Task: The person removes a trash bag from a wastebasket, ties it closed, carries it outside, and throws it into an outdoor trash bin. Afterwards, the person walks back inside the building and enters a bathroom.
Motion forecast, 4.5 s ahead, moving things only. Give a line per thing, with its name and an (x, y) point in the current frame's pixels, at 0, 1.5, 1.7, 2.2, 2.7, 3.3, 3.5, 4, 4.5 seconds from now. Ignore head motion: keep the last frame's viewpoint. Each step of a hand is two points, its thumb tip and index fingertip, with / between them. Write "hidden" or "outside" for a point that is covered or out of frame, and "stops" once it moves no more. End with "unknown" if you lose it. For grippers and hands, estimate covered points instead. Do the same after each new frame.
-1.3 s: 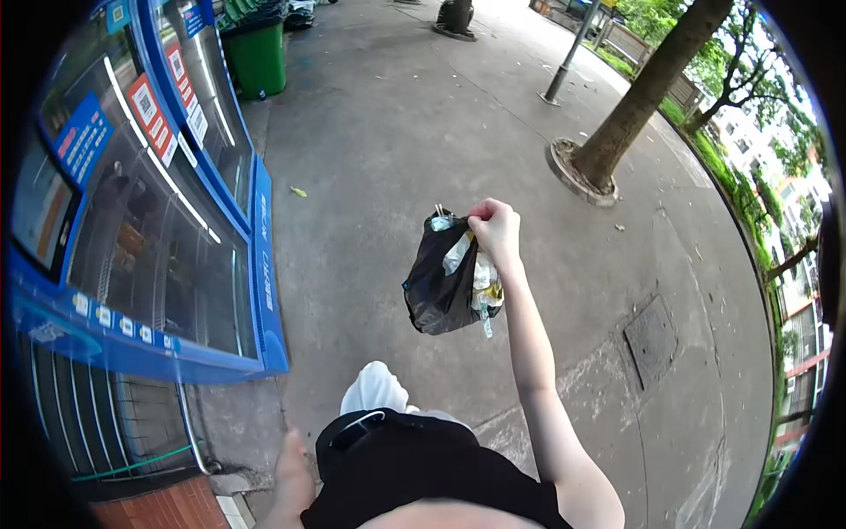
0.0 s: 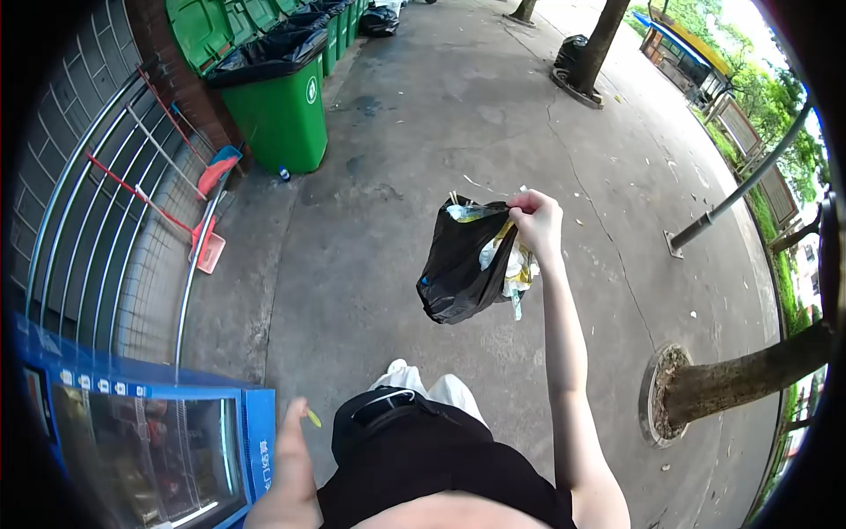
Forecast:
black trash bag: (472, 261) (278, 17) (262, 26) hidden hidden hidden hidden hidden hidden
left hand: (307, 398)/(309, 401) (266, 8)/(260, 14) (261, 26)/(254, 37) (341, 163)/(332, 176) (382, 279)/(360, 302) outside outside unknown
right hand: (518, 210)/(515, 205) outside (265, 12)/(262, 11) (287, 103)/(287, 111) (252, 247)/(268, 265) outside outside unknown

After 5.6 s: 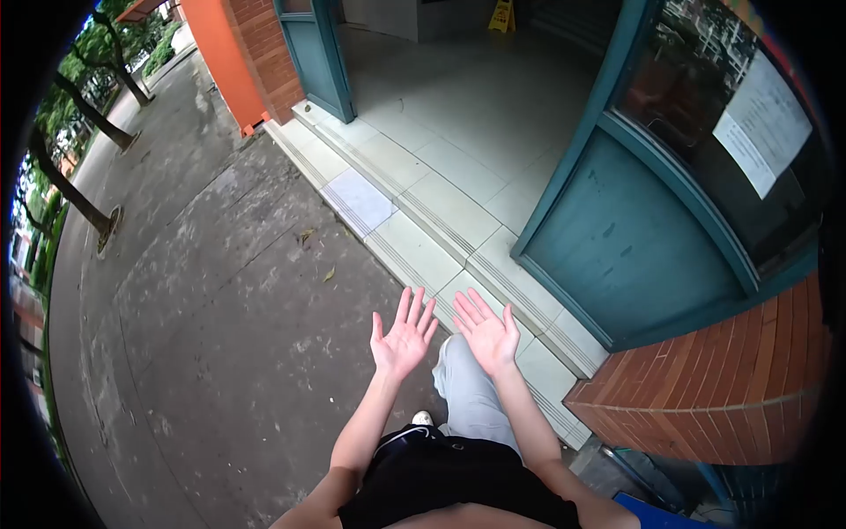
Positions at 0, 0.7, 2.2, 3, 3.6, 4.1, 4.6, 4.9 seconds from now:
right hand: (511, 302)/(471, 291) (459, 34)/(438, 38) outside outside outside outside outside/(259, 1) outside/(261, 0)

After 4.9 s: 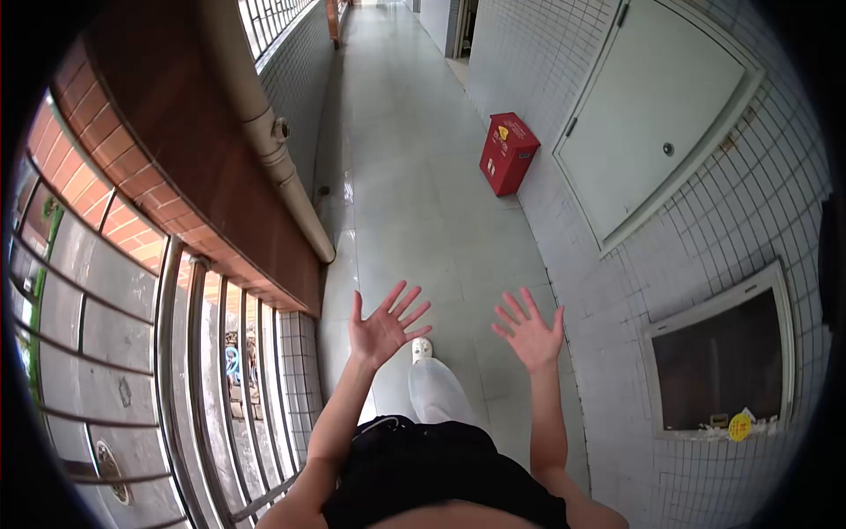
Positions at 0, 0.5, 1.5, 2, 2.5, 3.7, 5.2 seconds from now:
left hand: (361, 294)/(410, 285) (316, 93)/(340, 91) (383, 7)/(394, 10) outside outside (519, 0)/(523, 2) (536, 5)/(538, 4)
right hand: (564, 307)/(523, 291) (416, 71)/(392, 73) (422, 8)/(411, 10) (451, 3)/(443, 4) (481, 0)/(477, 1) outside outside/(522, 3)

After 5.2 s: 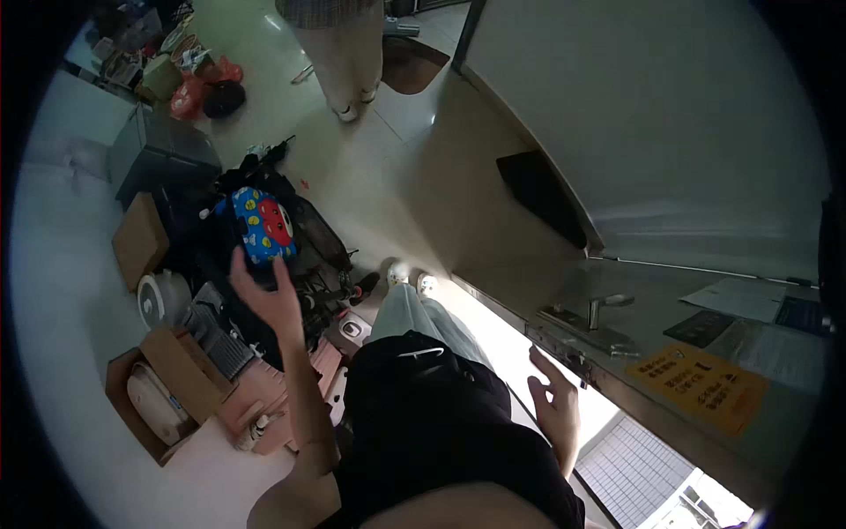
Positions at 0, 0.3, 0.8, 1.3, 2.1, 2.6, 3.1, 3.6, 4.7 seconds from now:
beige door with metal handle and notices: (641, 337) (627, 337) (628, 359) (621, 357) (625, 331) (626, 339) (636, 336) (651, 299) (651, 299)
black electric scooter: (315, 278) (304, 293) (314, 281) (308, 287) (307, 305) (303, 303) (313, 300) (306, 302) (305, 308)
left hand: (278, 260)/(236, 249) (265, 299)/(223, 314) (288, 278)/(231, 285) (267, 305)/(217, 314) (264, 309)/(213, 315) (259, 305)/(210, 320) (258, 298)/(208, 322) (253, 303)/(202, 332) (260, 303)/(214, 336)
right hand: (520, 386)/(535, 352) (579, 327)/(620, 312) (608, 378)/(634, 385) (595, 405)/(603, 405) (612, 400)/(613, 403) (607, 391)/(611, 393) (611, 373)/(618, 375) (353, 332)/(342, 292) (317, 336)/(304, 320)

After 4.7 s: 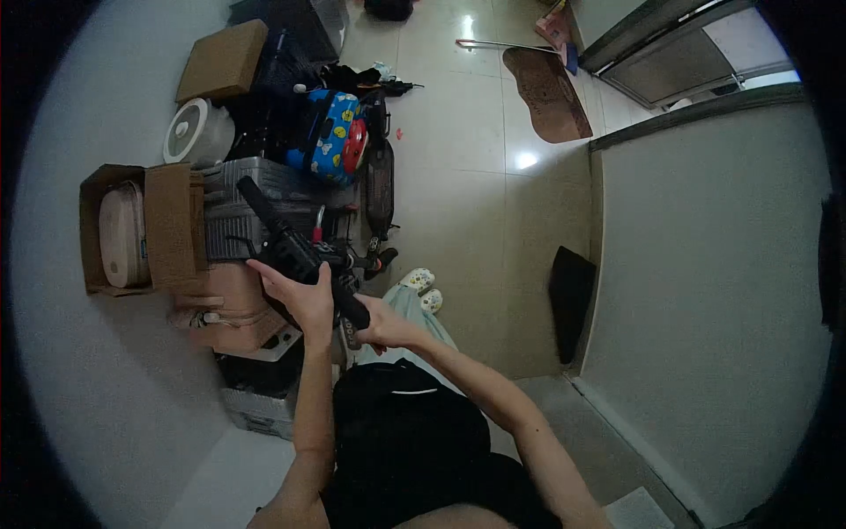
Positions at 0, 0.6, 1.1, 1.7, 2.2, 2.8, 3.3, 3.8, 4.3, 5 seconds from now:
black electric scooter: (333, 262) (346, 277) (355, 286) (367, 272) (392, 279) (401, 275) (402, 278) (682, 297) stops
left hand: (323, 264)/(250, 263) (369, 298)/(299, 289) (390, 310)/(326, 309) (396, 308)/(332, 323) (392, 303)/(341, 324) (394, 305)/(348, 332) (388, 302)/(344, 321) unknown
right hand: (360, 338)/(350, 304) (401, 360)/(388, 333) (426, 365)/(409, 341) (442, 357)/(431, 332) (607, 227)/(603, 229) (647, 177)/(638, 178) (710, 179)/(700, 177) unknown

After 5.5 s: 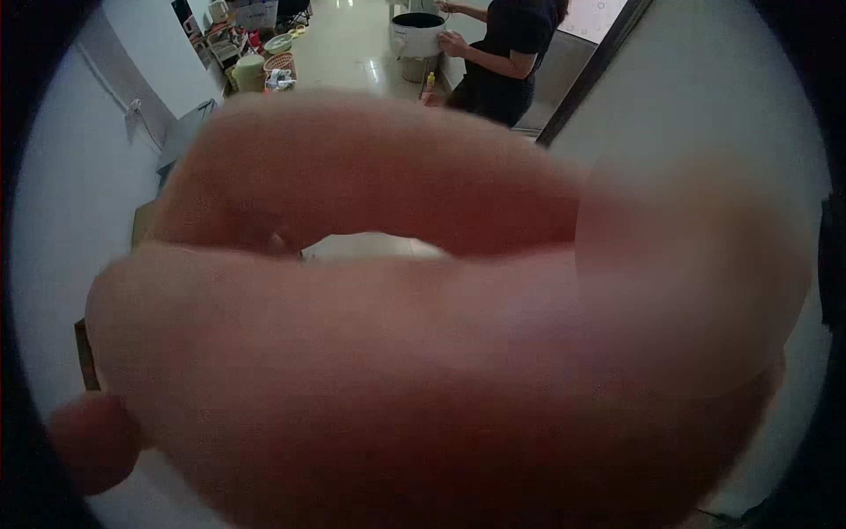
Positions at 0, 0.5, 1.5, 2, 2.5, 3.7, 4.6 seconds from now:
black electric scooter: (295, 385) (295, 385) (295, 385) (295, 385) (295, 385) (262, 391) hidden
left hand: (215, 335)/(238, 260) (214, 378)/(233, 292) outside outside outside (256, 415)/(227, 435) (489, 97)/(500, 114)
right hand: (744, 323)/(728, 221) (743, 286)/(722, 200) (708, 327)/(645, 254) (663, 361)/(579, 313) outside (310, 269)/(318, 285) (551, 125)/(537, 130)

